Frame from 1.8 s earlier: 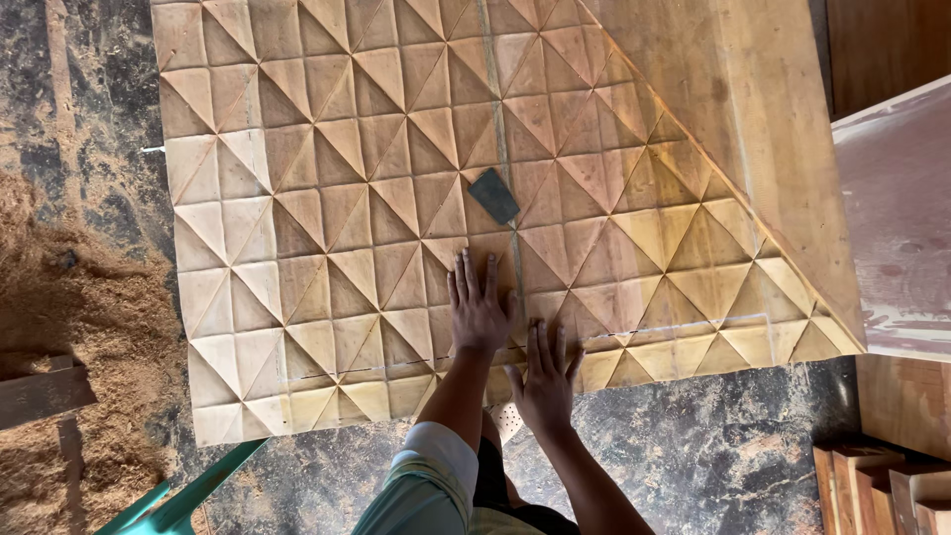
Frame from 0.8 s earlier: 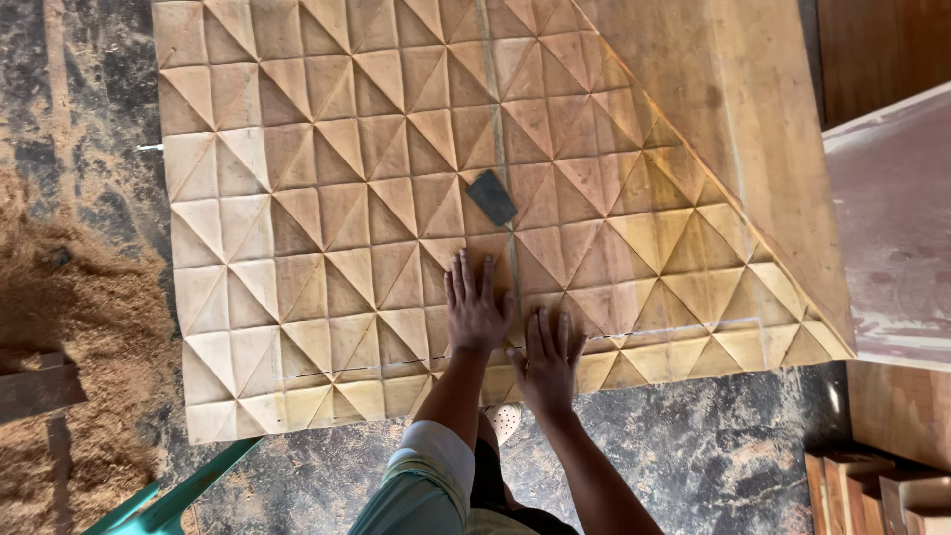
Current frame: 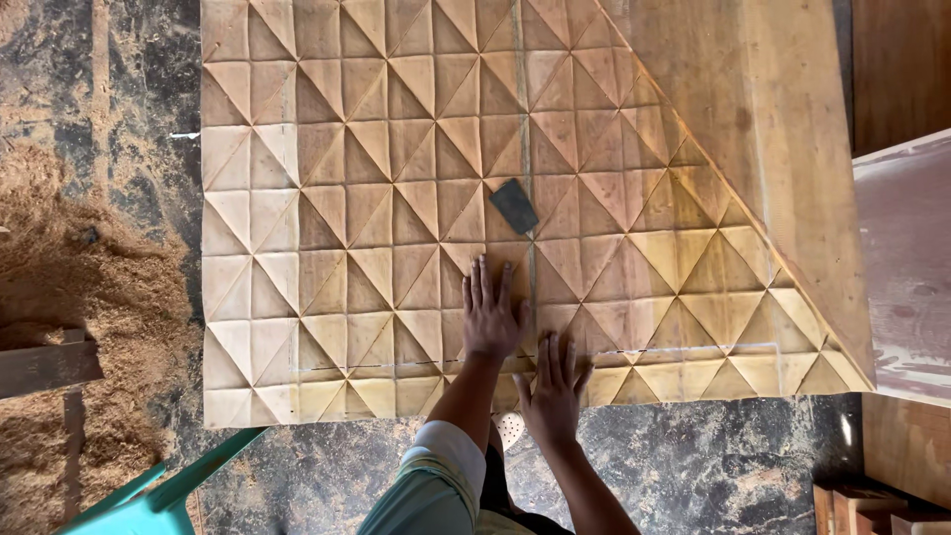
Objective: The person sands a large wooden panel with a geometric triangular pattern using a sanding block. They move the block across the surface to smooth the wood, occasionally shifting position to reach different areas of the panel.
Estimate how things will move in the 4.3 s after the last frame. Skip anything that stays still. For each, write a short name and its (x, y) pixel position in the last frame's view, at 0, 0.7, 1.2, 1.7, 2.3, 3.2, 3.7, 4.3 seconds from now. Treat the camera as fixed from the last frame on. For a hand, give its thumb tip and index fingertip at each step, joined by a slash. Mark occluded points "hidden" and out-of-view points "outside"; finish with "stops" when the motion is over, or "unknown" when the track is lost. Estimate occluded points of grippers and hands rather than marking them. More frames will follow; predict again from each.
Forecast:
right hand: (517, 370)/(548, 336) (522, 353)/(550, 322) (522, 350)/(552, 319) (517, 366)/(549, 333) (520, 370)/(548, 338) (517, 366)/(547, 333) stops

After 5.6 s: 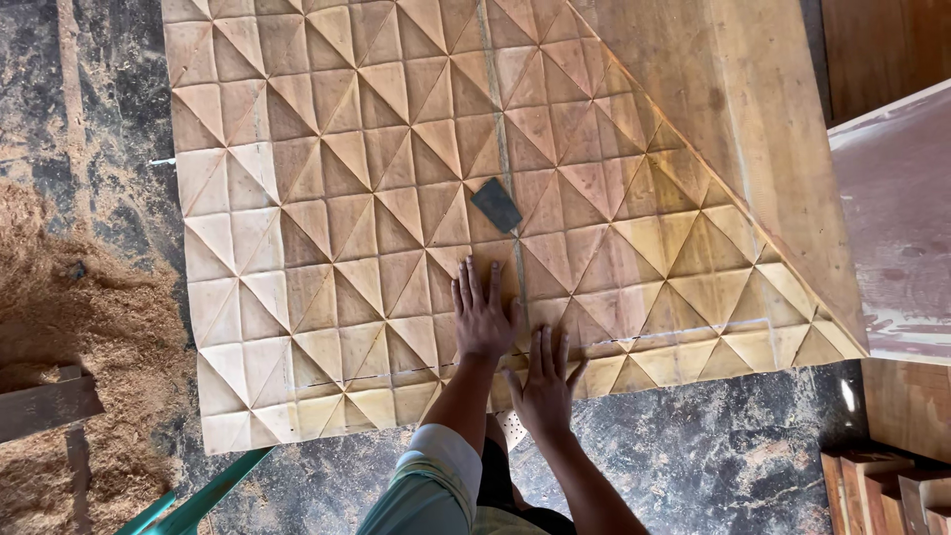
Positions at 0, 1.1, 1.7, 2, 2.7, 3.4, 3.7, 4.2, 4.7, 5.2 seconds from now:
right hand: (506, 361)/(540, 326) (504, 364)/(537, 327) (505, 356)/(543, 323) (509, 356)/(546, 324) (499, 347)/(547, 326) (505, 330)/(554, 318) stops

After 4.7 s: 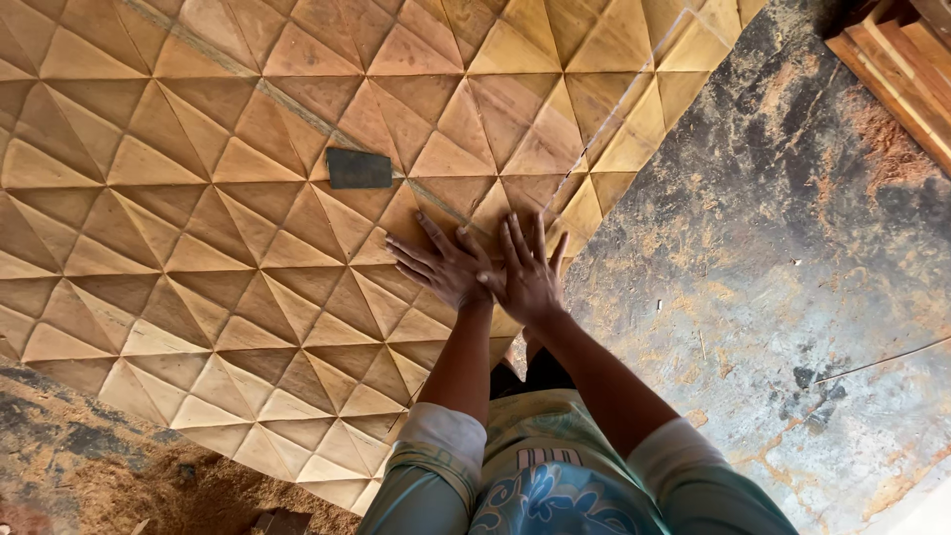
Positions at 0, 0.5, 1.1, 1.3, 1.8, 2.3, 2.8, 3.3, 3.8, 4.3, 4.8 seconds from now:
right hand: (474, 263)/(503, 209) (476, 262)/(502, 211) (482, 279)/(507, 223) (489, 282)/(501, 228) (496, 286)/(499, 229) (505, 284)/(497, 231) stops

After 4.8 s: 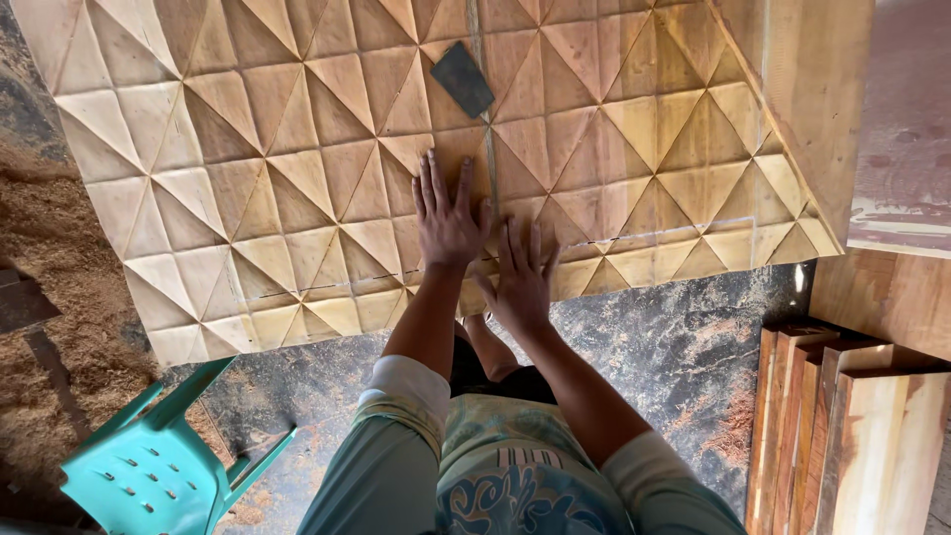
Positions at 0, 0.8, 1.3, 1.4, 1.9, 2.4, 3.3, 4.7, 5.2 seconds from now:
left hand: (486, 199)/(465, 157) (480, 192)/(468, 152) (480, 194)/(465, 155) (479, 193)/(467, 155) (484, 198)/(470, 157) (511, 183)/(511, 135) stops
right hand: (470, 275)/(505, 227) (471, 277)/(510, 230) (470, 263)/(520, 227) (473, 256)/(524, 224) (480, 254)/(533, 232) (487, 252)/(538, 226) (490, 247)/(538, 221) (483, 252)/(532, 226) (492, 235)/(540, 215)

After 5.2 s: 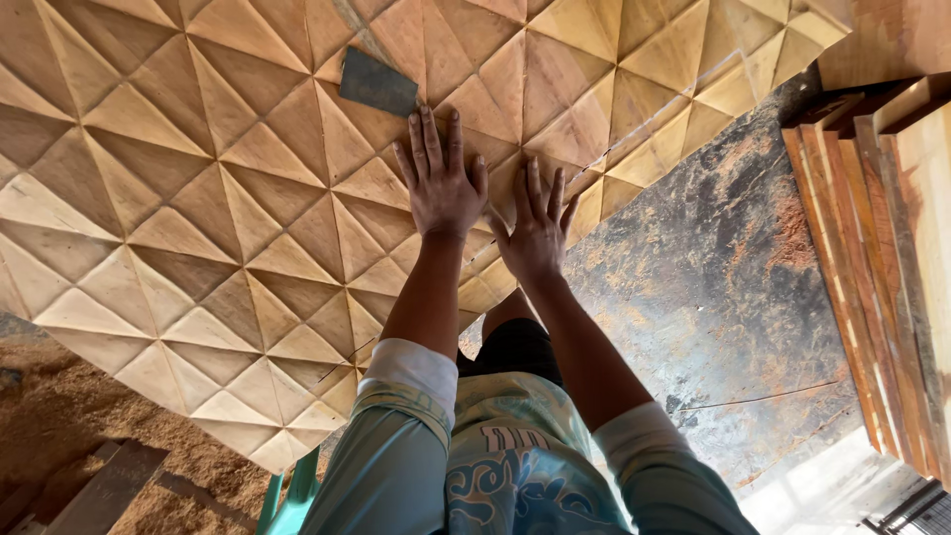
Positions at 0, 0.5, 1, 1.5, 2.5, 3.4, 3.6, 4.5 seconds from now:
small piece of sandpaper: hidden (521, 186) (535, 192) (533, 206) (533, 207) (527, 170) (538, 200) (525, 175)
right hand: (486, 218)/(521, 173) (523, 192)/(539, 193) (531, 198)/(535, 200) (529, 216)/(549, 216) (524, 195)/(534, 191) (527, 187)/(535, 178) (530, 189)/(536, 178) (525, 195)/(532, 196)

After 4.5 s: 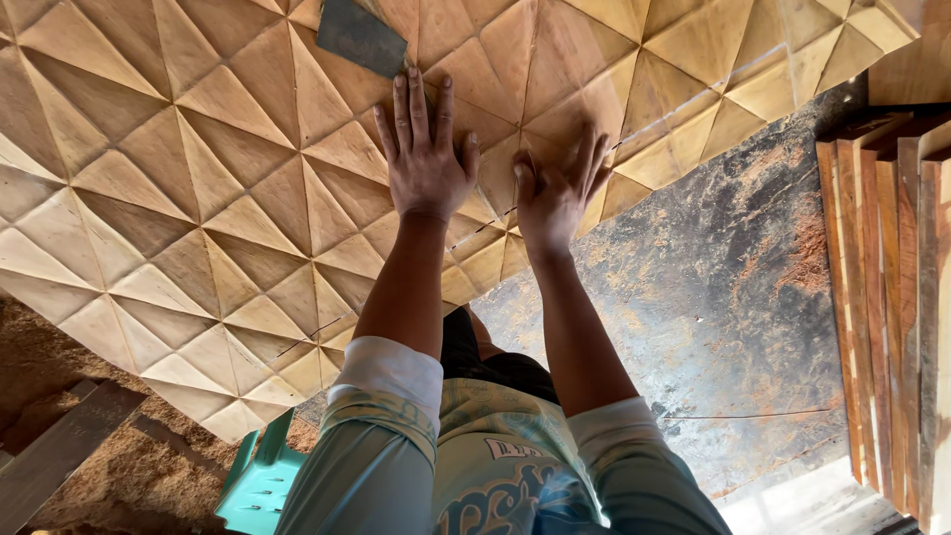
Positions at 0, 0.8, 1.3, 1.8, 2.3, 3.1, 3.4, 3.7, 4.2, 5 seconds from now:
small piece of sandpaper: (525, 160) (529, 145) (536, 160) (542, 150) (530, 138) (523, 166) (523, 162) (523, 150) (527, 168) (526, 187)
right hand: (522, 183)/(530, 184) (523, 163)/(531, 157) (532, 151)/(540, 150) (539, 151)/(548, 156) (526, 141)/(532, 142) (515, 154)/(528, 145) (517, 156)/(523, 148) (518, 153)/(526, 154) (522, 157)/(528, 155) (521, 174)/(535, 157)

